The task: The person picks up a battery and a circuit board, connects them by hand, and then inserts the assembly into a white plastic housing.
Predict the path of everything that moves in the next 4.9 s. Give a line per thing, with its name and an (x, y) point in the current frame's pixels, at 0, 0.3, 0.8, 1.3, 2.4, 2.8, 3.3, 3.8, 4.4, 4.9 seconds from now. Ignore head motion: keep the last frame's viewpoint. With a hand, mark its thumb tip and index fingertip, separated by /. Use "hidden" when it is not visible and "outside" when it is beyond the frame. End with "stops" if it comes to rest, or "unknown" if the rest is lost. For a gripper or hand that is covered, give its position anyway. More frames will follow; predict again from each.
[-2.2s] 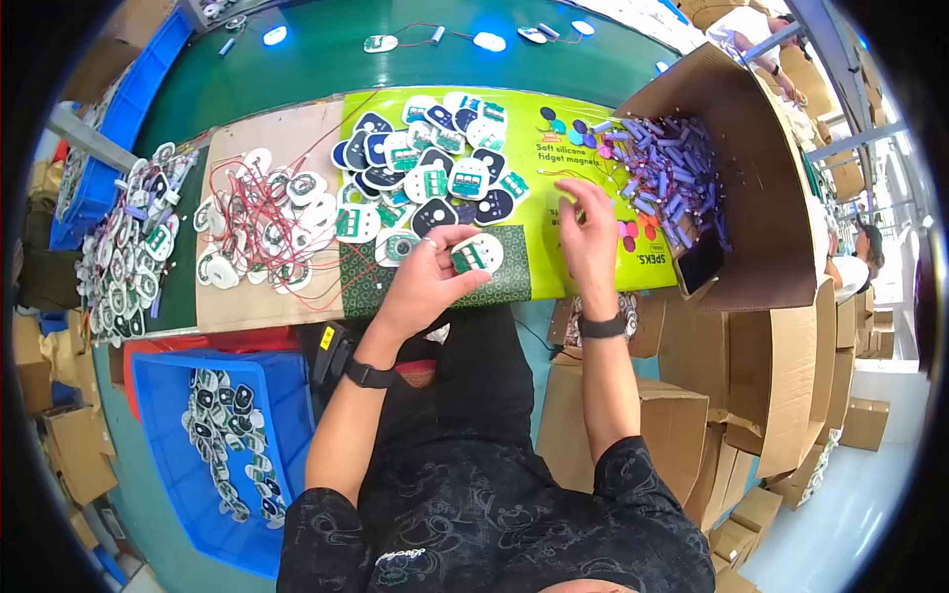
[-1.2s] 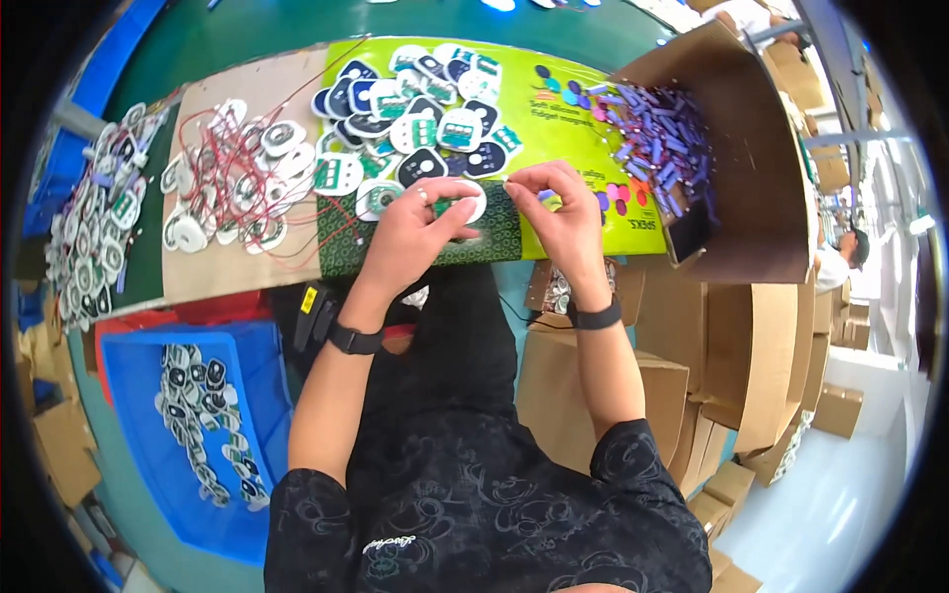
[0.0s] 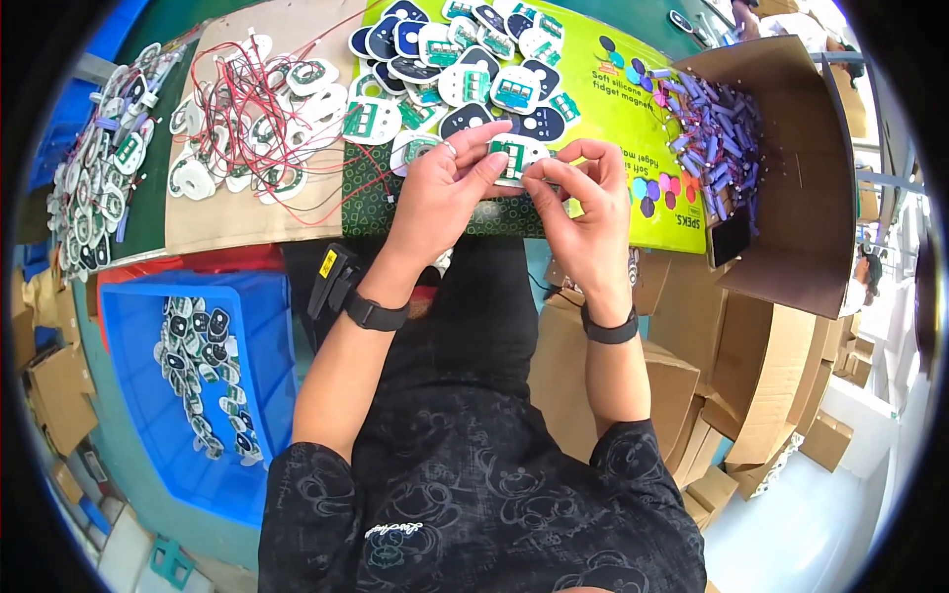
white LED housing with red wire: (414, 153) (414, 153) (414, 153) (414, 153) (414, 153) (354, 157) (424, 166) (421, 169) (430, 170) (429, 166)
left hand: (500, 155)/(507, 126) (500, 158)/(510, 128) (500, 158)/(510, 125) (502, 155)/(514, 127) (516, 173)/(517, 123) (509, 178)/(519, 144) (512, 174)/(516, 141) (517, 180)/(524, 145) (521, 197)/(527, 142) (527, 209)/(523, 140)
right hand: (532, 185)/(536, 170) (532, 187)/(532, 170) (532, 183)/(529, 171) (526, 176)/(521, 169) (328, 141)/(323, 123) (317, 80)/(310, 72) (384, 104)/(383, 105) (331, 113)/(343, 100) (323, 148)/(327, 134) (311, 111)/(323, 98)

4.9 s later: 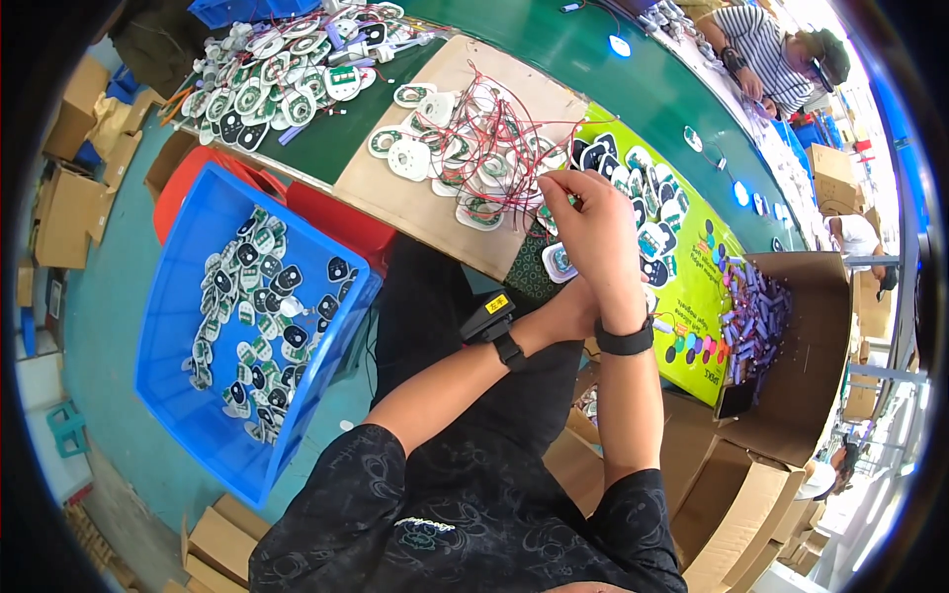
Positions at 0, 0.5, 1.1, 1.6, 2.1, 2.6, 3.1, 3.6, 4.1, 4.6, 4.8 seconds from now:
white LED housing with red wire: (560, 262) (560, 263) (589, 256) (697, 333) (690, 339) (684, 345) (685, 344) (685, 345) (688, 347) (676, 338) (682, 345)
left hand: (630, 326)/(648, 280) (629, 329)/(646, 279) (633, 309)/(650, 287) (621, 293)/(640, 289) (627, 292)/(634, 287) (628, 288)/(627, 292) (627, 287)/(628, 291) (620, 282)/(626, 261) (621, 284)/(628, 267) stops
right hand: (545, 185)/(550, 179) (545, 181)/(550, 169) (615, 169)/(612, 182) (795, 311)/(787, 292) (656, 306)/(660, 298) (640, 306)/(646, 297) (638, 299)/(642, 293) (640, 291)/(645, 287) (641, 292)/(644, 287) (700, 304)/(707, 292) (731, 324)/(724, 315)

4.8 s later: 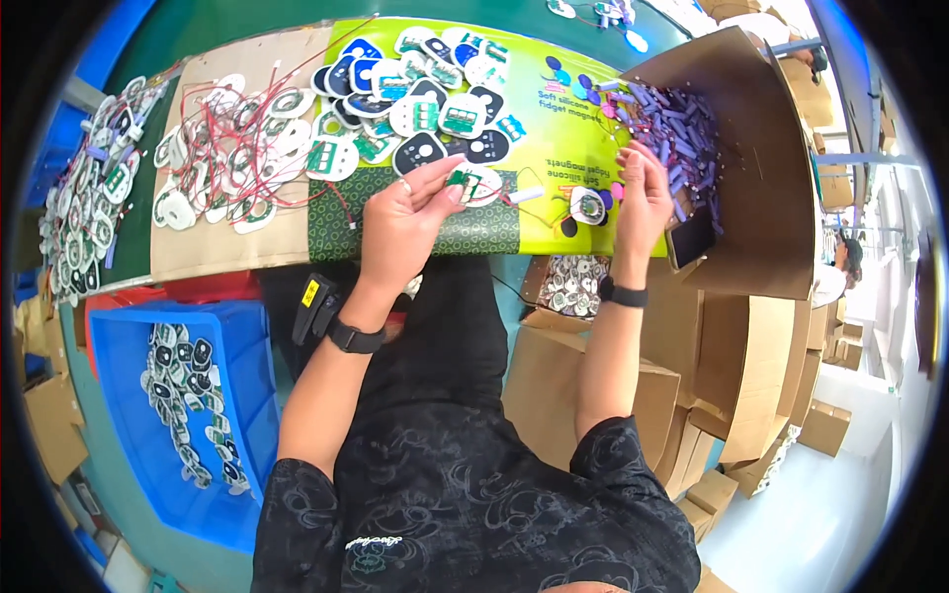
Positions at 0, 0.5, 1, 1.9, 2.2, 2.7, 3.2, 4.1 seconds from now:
white oval circuit board: (473, 185) (527, 130) (487, 16) outside stops
purple battery with lead: (525, 194) (533, 187) (519, 73) outside stops
white LED housing with red wire: (587, 206) (570, 202) (513, 32) outside stops
left hand: (455, 188)/(455, 156) (531, 131)/(523, 94) outside outside (253, 2)/outside (111, 125)/(120, 102) (256, 36)/(273, 22) (322, 150)/(322, 112)
right hand: (632, 157)/(621, 150) (637, 176)/(617, 170) (623, 181)/(606, 179) (613, 165)/(599, 168) (622, 168)/(606, 165) (578, 161)/(583, 156) (580, 180)/(591, 173) (583, 199)/(596, 185)

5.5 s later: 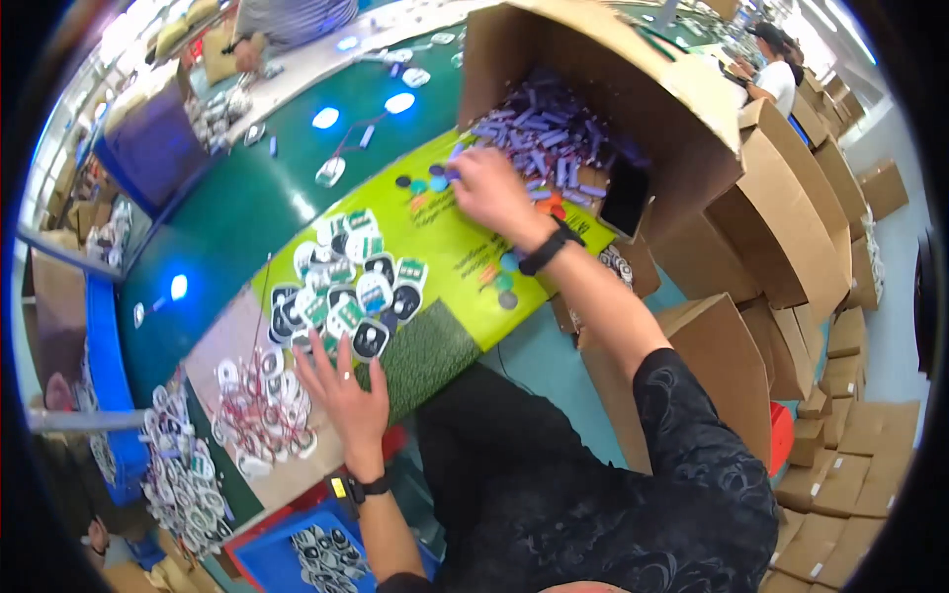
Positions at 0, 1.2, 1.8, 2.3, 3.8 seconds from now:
purple battery with lead: (452, 172) hidden (460, 232) (474, 308) (492, 305)
left hand: (366, 366)/(342, 340) (349, 383)/(326, 356) (363, 378)/(353, 350) (406, 309)/(408, 289) (368, 351)/(354, 337)
right hand: (455, 184)/(451, 173) (357, 177)/(351, 186) (455, 211)/(444, 213) (467, 296)/(457, 291) (467, 260)/(460, 251)

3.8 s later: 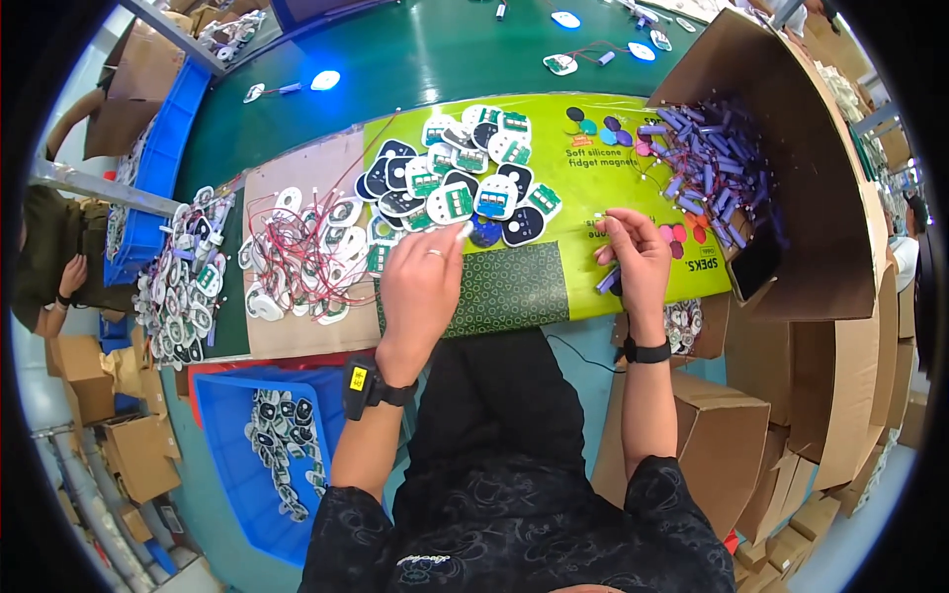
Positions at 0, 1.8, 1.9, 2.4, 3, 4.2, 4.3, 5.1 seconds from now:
purple battery with lead: (608, 280) hidden hidden hidden hidden hidden hidden (558, 272)
white oval circuit board: hidden (487, 248) (490, 246) (513, 244) (501, 233) (501, 234) (501, 234) (507, 239)
left hand: (466, 248)/(460, 226) (497, 257)/(501, 245) (496, 257)/(499, 245) (497, 253)/(509, 228) (490, 239)/(492, 211) (492, 240)/(492, 213) stops
right hand: (612, 223)/(608, 210) (520, 262)/(521, 249) (519, 263)/(520, 250) (545, 251)/(547, 241) (522, 254)/(523, 245) (520, 252)/(521, 243) (520, 252)/(520, 244) (553, 244)/(549, 225)

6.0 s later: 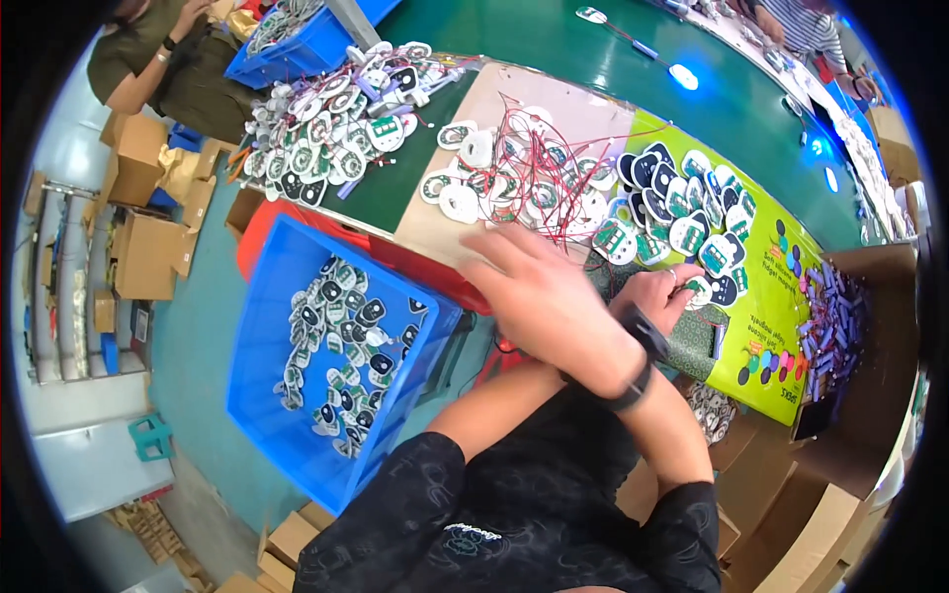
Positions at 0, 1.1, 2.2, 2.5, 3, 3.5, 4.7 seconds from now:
purple battery with lead: (718, 341) hidden (710, 337) (702, 335) (702, 328) hidden hidden
white oval circuit board: (694, 292) hidden (676, 287) (666, 285) (683, 287) (688, 283) (694, 286)
white LED housing with red wire: hidden (816, 158) (782, 341) (764, 348) (768, 344) (778, 355) (773, 354)
left hand: (693, 293)/(699, 269) (655, 295)/(672, 272) (669, 287)/(675, 265) (661, 285)/(668, 261) (674, 283)/(686, 280) (680, 281)/(688, 279) (686, 296)/(686, 291)
right hand: (504, 288)/(485, 261) (776, 156)/(818, 140) (780, 321)/(790, 324) (748, 297)/(755, 297) (741, 303)/(746, 302) (733, 317)/(736, 297) (708, 319)/(714, 308)

